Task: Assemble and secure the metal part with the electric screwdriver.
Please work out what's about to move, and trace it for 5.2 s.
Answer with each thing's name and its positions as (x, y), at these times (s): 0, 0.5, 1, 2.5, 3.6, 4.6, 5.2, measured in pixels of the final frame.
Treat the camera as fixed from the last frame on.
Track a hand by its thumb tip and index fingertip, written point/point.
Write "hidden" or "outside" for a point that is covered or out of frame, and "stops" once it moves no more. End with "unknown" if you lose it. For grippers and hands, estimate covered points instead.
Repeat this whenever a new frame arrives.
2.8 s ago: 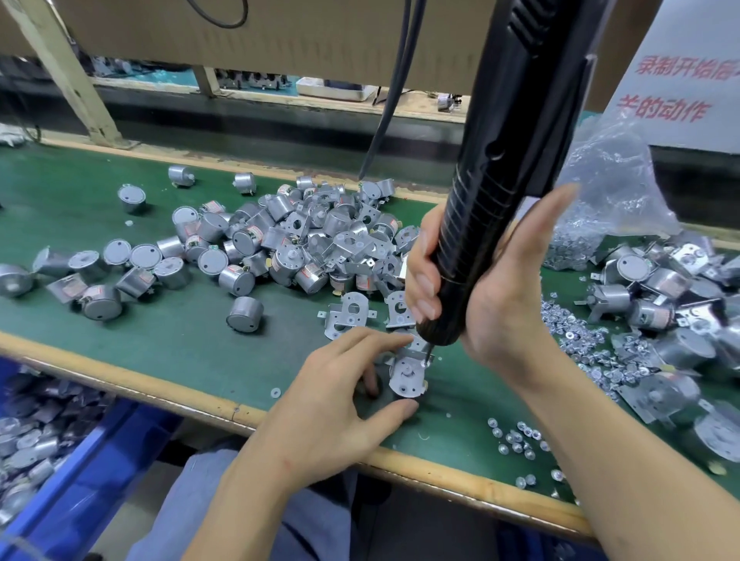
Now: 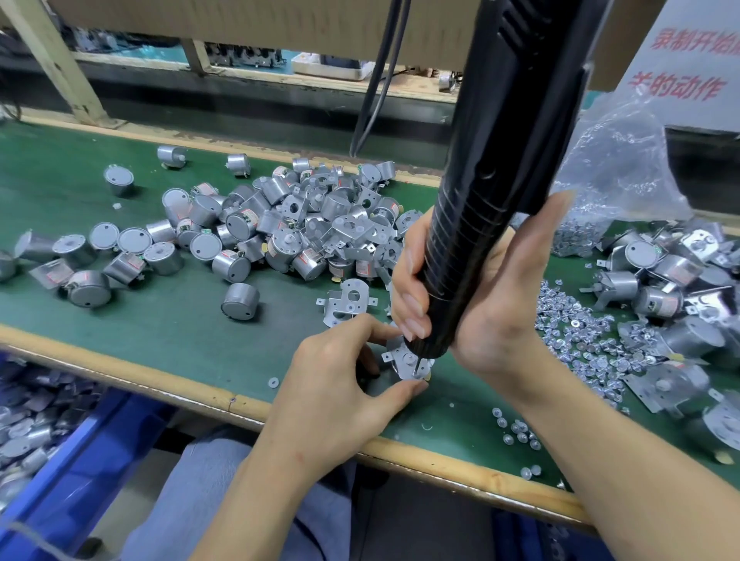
black electric screwdriver: hidden hidden (480, 153) (538, 155) (519, 165) (486, 156) (475, 152)
left hand: (426, 384)/(398, 352) (423, 383)/(390, 358) (424, 383)/(390, 354) (429, 391)/(410, 338) (424, 382)/(409, 340) (429, 389)/(415, 336) (433, 390)/(416, 337)

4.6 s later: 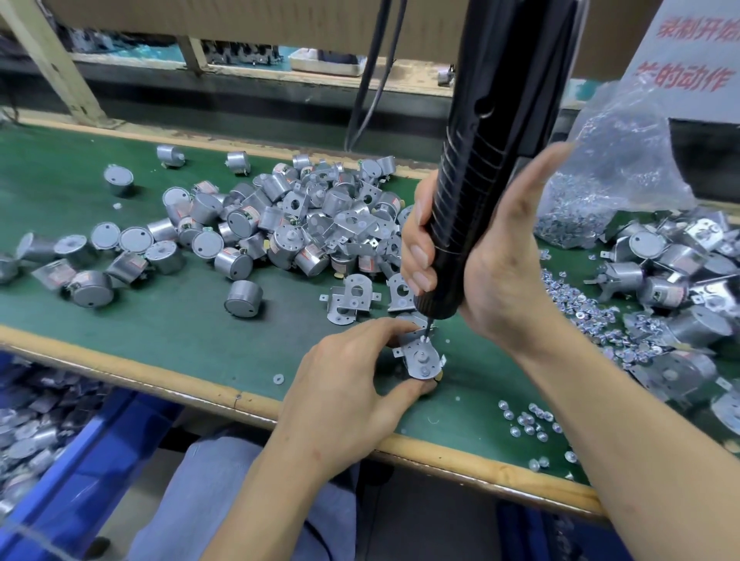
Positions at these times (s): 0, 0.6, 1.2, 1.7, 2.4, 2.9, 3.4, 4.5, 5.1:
black electric screwdriver: (491, 145) (480, 140) (477, 140) (475, 141) (568, 83) (591, 79) (529, 96) (539, 147) (547, 143)
motor with metal bracket: (421, 359) (421, 358) (422, 358) (421, 357) (420, 335) hidden hidden hidden hidden
round silver motor: (244, 298) (244, 298) (244, 298) (244, 298) (244, 298) (244, 298) (244, 298) (425, 331) (443, 372)
left hand: (435, 382)/(419, 330) (439, 383)/(420, 331) (436, 380)/(418, 333) (435, 379)/(418, 332) (432, 354)/(410, 308) unknown
right hand: (547, 158)/(418, 227) (533, 151)/(401, 231) unknown

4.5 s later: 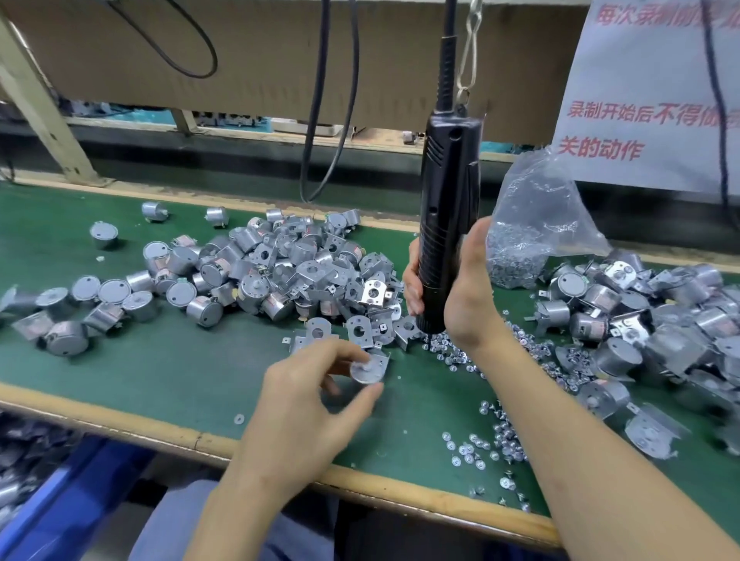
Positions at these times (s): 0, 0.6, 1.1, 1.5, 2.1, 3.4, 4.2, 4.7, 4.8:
black electric screwdriver: (447, 214) (450, 212) (449, 213) (447, 215) (447, 211) (442, 188) (420, 204) (411, 213) (410, 215)
round silver motor: (368, 369) (387, 407) stops
metal mounting bracket: (371, 359) (371, 359) (371, 359) (371, 359) (371, 359) (373, 384) (380, 394) stops
left hand: (380, 388)/(370, 365) (393, 427)/(401, 391) (399, 424)/(395, 376) (394, 417)/(390, 373) (354, 378)/(349, 383) (381, 411)/(374, 361) (388, 419)/(382, 369) stops
right hand: (477, 211)/(409, 265) (481, 211)/(408, 264) (477, 212)/(408, 264) (474, 213)/(405, 265) (477, 206)/(405, 261) (477, 203)/(391, 260) (452, 229)/(361, 280) (447, 234)/(357, 286) (443, 233)/(357, 287)

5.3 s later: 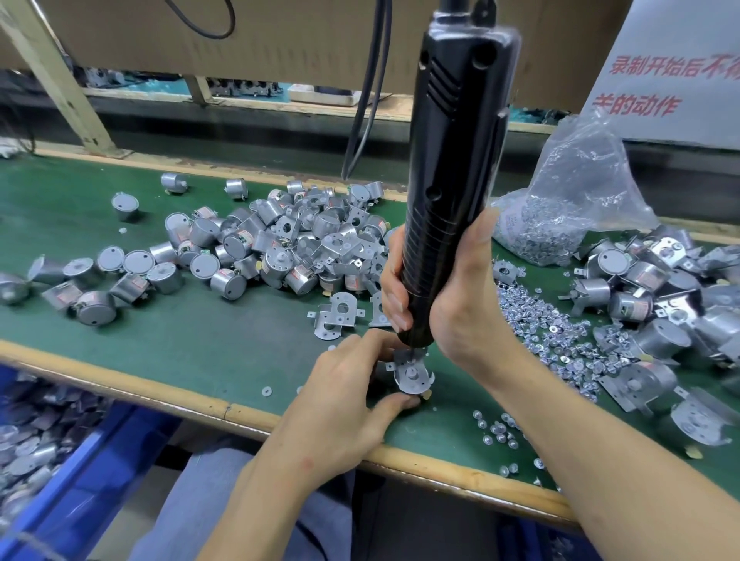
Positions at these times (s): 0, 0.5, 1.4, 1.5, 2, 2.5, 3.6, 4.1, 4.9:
black electric screwdriver: (449, 185) (480, 153) (486, 184) (487, 183) (492, 175) (485, 179) (469, 190) (489, 156) (457, 186)
right hand: (478, 194)/(388, 265) (541, 175)/(410, 240) (523, 178)/(438, 238) (525, 177)/(441, 237) (532, 174)/(441, 237) (527, 176)/(437, 241) (510, 186)/(422, 256) (535, 171)/(423, 242) (495, 195)/(393, 276)

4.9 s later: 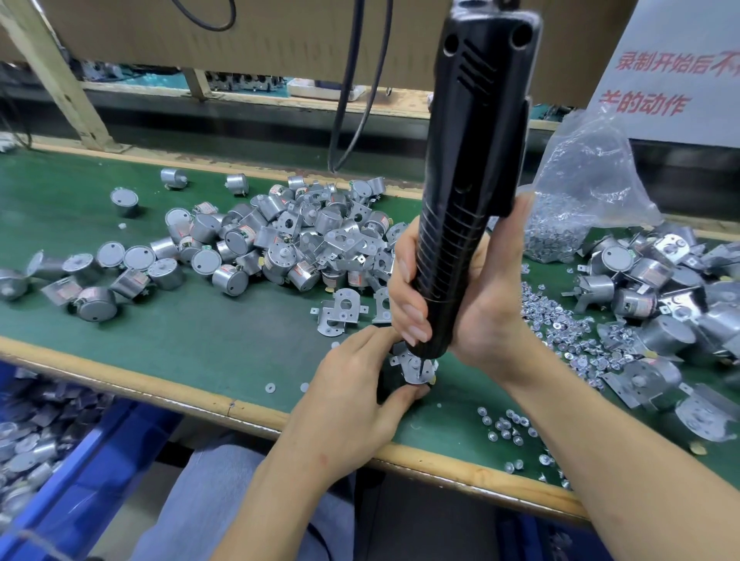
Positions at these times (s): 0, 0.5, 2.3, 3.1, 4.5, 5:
black electric screwdriver: (468, 179) (465, 189) (528, 144) (514, 164) (495, 179) (496, 181)
round silver motor: hidden hidden hidden (328, 291) (407, 354) (407, 352)
left hand: (422, 383)/(418, 351) (426, 384)/(419, 360) (458, 238)/(467, 257) (342, 295)/(315, 281) (431, 363)/(403, 349) (433, 364)/(399, 349)
right hand: (508, 189)/(401, 272) (514, 204)/(402, 289) (573, 141)/(470, 203) (546, 158)/(453, 224) (537, 171)/(447, 246) (527, 178)/(440, 248)

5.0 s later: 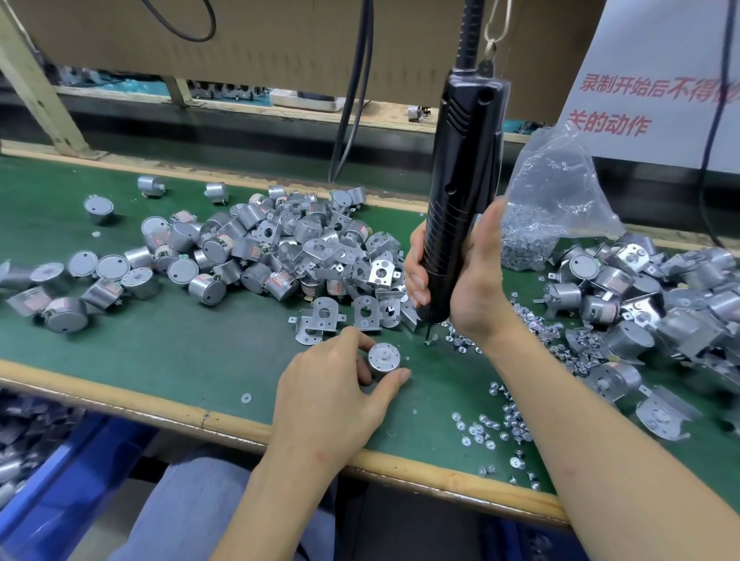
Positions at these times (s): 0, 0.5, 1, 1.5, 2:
metal mounting bracket: (325, 315) (325, 315) (325, 315) (324, 321) (346, 361)
left hand: (409, 371)/(375, 357) (414, 368)/(375, 355) (334, 326)/(311, 326) (315, 324)/(315, 313) (323, 341)/(355, 338)

